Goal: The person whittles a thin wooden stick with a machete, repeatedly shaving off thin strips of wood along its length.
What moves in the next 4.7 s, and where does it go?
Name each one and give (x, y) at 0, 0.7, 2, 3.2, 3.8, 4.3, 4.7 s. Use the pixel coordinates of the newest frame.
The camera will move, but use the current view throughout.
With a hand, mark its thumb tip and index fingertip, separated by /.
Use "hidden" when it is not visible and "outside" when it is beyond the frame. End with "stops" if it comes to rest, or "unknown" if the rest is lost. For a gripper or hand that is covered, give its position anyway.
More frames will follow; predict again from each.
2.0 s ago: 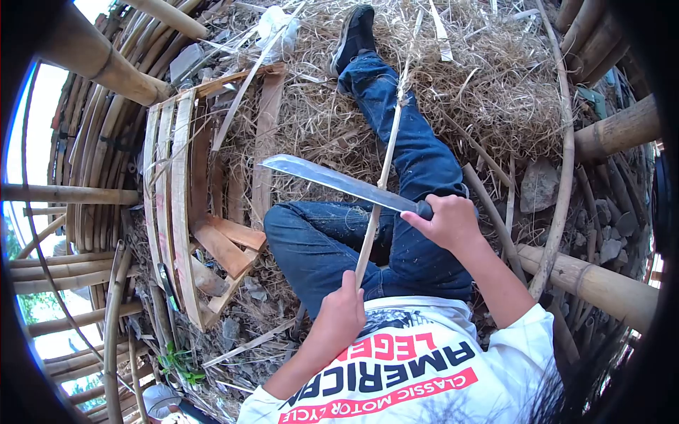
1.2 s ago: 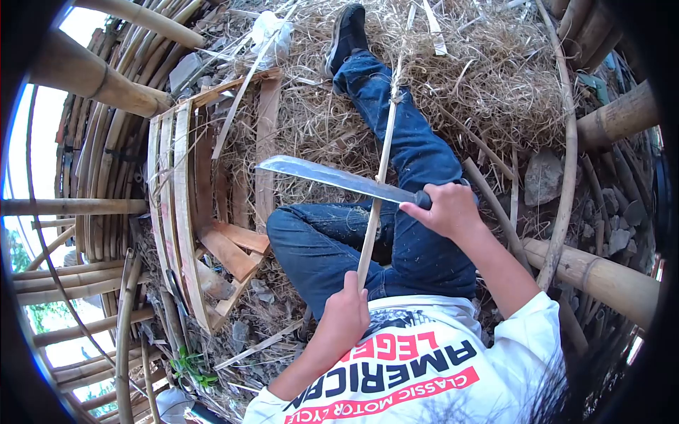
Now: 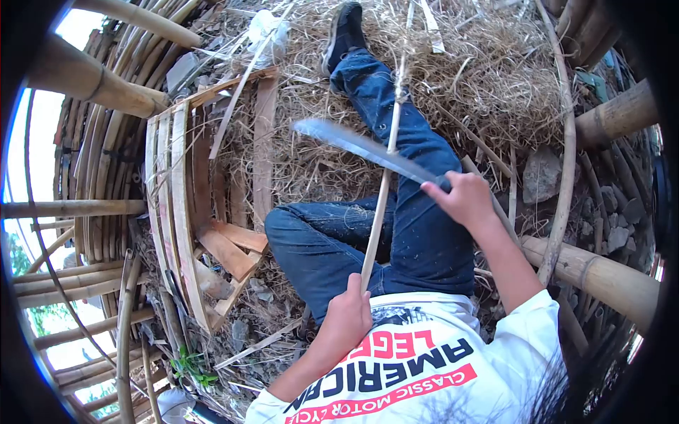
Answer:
machete with dark handle: (380, 155) (368, 176) (382, 146) (337, 207) (357, 173) (379, 147) (349, 227)
thin pale wooden stick: (389, 161) (392, 158) (388, 148) (381, 149) (387, 144) (395, 143) (403, 141)
left hand: (370, 291)/(361, 283) (371, 288)/(364, 280) (368, 277)/(361, 269) (355, 289)/(355, 296) (354, 290)/(353, 299) (358, 298)/(359, 305) (372, 288)/(371, 296)
right hand: (421, 190)/(450, 190) (414, 201)/(443, 199) (414, 176)/(443, 179) (382, 228)/(414, 220) (388, 203)/(417, 199) (418, 173)/(443, 173) (387, 239)/(417, 219)

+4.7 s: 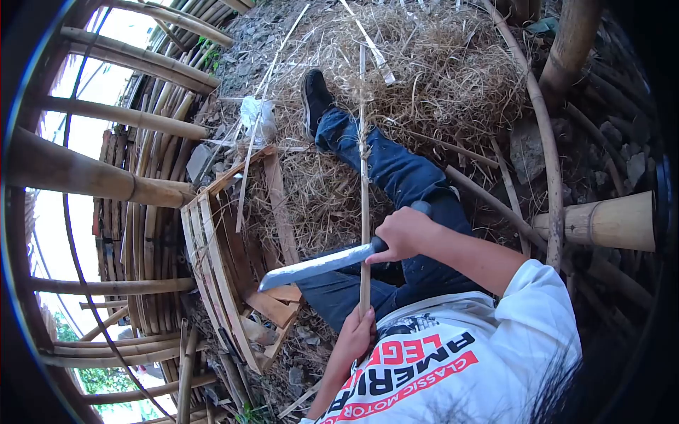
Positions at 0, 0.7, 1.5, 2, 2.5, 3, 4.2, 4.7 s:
machete with dark handle: (339, 260) (335, 217) (342, 180) (336, 210) (314, 248) (344, 181) (358, 147) (352, 177)
thin pale wooden stick: (365, 180) (358, 181) (349, 187) (344, 199) (342, 195) (340, 198) (348, 190) (349, 188)
left hand: (372, 305)/(373, 312) (365, 303)/(368, 310) (355, 303)/(358, 308) (347, 320)/(351, 324) (348, 311)/(353, 317) (345, 320)/(347, 324) (350, 314)/(353, 318) (350, 312)/(354, 315)
right hand: (371, 261)/(399, 239) (371, 230)/(399, 212) (360, 203)/(394, 195) (371, 206)/(389, 189) (352, 257)/(378, 237) (368, 200)/(395, 185) (385, 171)/(410, 144) (403, 180)/(405, 170)

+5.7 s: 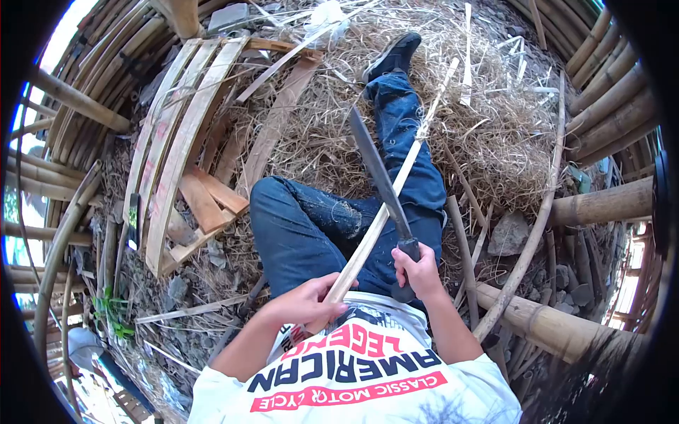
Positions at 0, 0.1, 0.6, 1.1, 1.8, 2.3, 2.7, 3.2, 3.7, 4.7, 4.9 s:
machete with dark handle: (387, 194) (389, 188) (355, 241) (337, 236) (341, 241) (343, 232) (355, 213) (365, 200) (361, 190) (371, 178) (379, 172)
thin pale wooden stick: (397, 188) (392, 190) (394, 180) (396, 179) (401, 176) (399, 178) (401, 176) (400, 174) (398, 172) (401, 166) (406, 168)
left hand: (349, 301)/(357, 283) (328, 308)/(351, 285) (345, 280)/(337, 288) (353, 278)/(347, 282) (351, 272)/(346, 273) stops
right hand: (392, 248)/(398, 254) (392, 248)/(397, 253) (375, 277)/(386, 271) (373, 279)/(395, 265) (396, 268)/(403, 260) (395, 260)/(403, 252) (401, 248)/(409, 237) (413, 233)/(421, 225) (405, 234)/(414, 222) (413, 219)/(419, 209) (419, 213)/(425, 203)

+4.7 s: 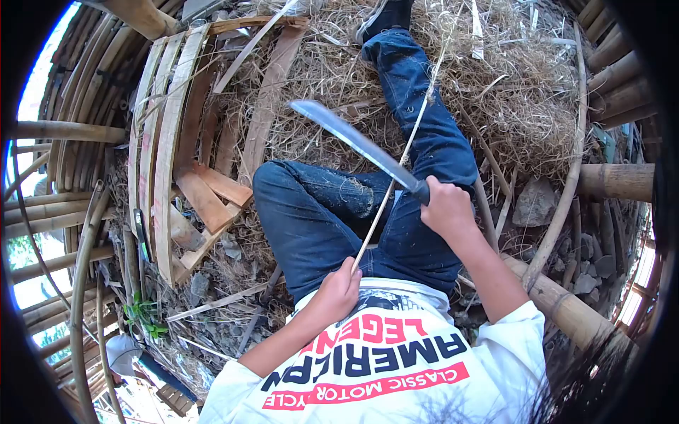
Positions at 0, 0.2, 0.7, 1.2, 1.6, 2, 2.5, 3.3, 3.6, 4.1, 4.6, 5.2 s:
machete with dark handle: (378, 156) (386, 147) (370, 156) (386, 144) (386, 134) (387, 131) (381, 153) (398, 119) (385, 132) (416, 96) (410, 104) (393, 117)
right hand: (429, 200)/(435, 188) (435, 192)/(442, 181) (432, 194)/(436, 183) (442, 181)/(444, 172) (443, 174)/(443, 167) (438, 177)/(440, 169) (446, 172)/(445, 166) (450, 149)/(452, 141) (449, 149)/(449, 141) (455, 131)/(458, 123) (460, 130)/(459, 126) (435, 150)/(441, 143)

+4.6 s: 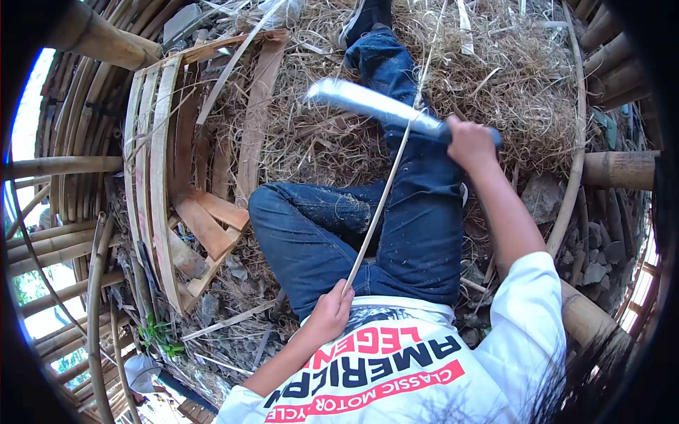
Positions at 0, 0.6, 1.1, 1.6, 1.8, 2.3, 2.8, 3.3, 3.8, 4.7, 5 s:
machete with dark handle: (399, 113) (381, 130) (373, 192) (386, 172) (369, 184) (355, 208) (338, 245) (332, 258) (336, 252) (348, 225) (355, 209)
thin pale wooden stick: (404, 143) (398, 149) (404, 141) (405, 140) (399, 141) (403, 152) (402, 164) (398, 168) (395, 177) (395, 180) (396, 185)
right hand: (454, 136)/(453, 131) (429, 161)/(435, 153) (417, 213)/(438, 189) (429, 196)/(451, 173) (414, 212)/(434, 186) (387, 255)/(404, 244) (375, 284)/(400, 269) (370, 297)/(400, 278) (375, 290)/(406, 276) (387, 262)/(418, 252) (393, 245)/(423, 239)

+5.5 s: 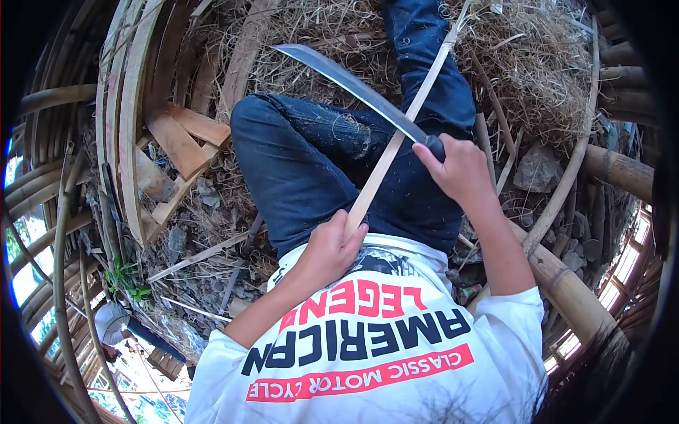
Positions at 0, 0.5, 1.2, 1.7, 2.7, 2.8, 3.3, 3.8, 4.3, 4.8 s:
machete with dark handle: (376, 102) (363, 106) (377, 65) (397, 55) (396, 52) (423, 33) (412, 36) (440, 48) (427, 62) (392, 87)
thin pale wooden stick: (416, 106) (412, 107) (407, 100) (407, 103) (405, 103) (414, 103) (412, 95) (414, 80) stops
left hand: (364, 223)/(346, 230) (361, 224)/(347, 230) (354, 224)/(344, 230) (348, 225)/(344, 230) (348, 227)/(340, 232) (352, 227)/(343, 232) (353, 221)/(346, 228) (342, 203)/(339, 232) (346, 200)/(343, 230) (354, 202)/(355, 221)
right hand: (412, 149)/(441, 155) (412, 144)/(440, 147) (415, 98)/(444, 110) (437, 84)/(463, 99) (441, 76)/(466, 86) (448, 69)/(470, 82) (434, 80)/(466, 88) (474, 98)/(491, 98) (475, 107)/(485, 103) (442, 136)/(460, 130)

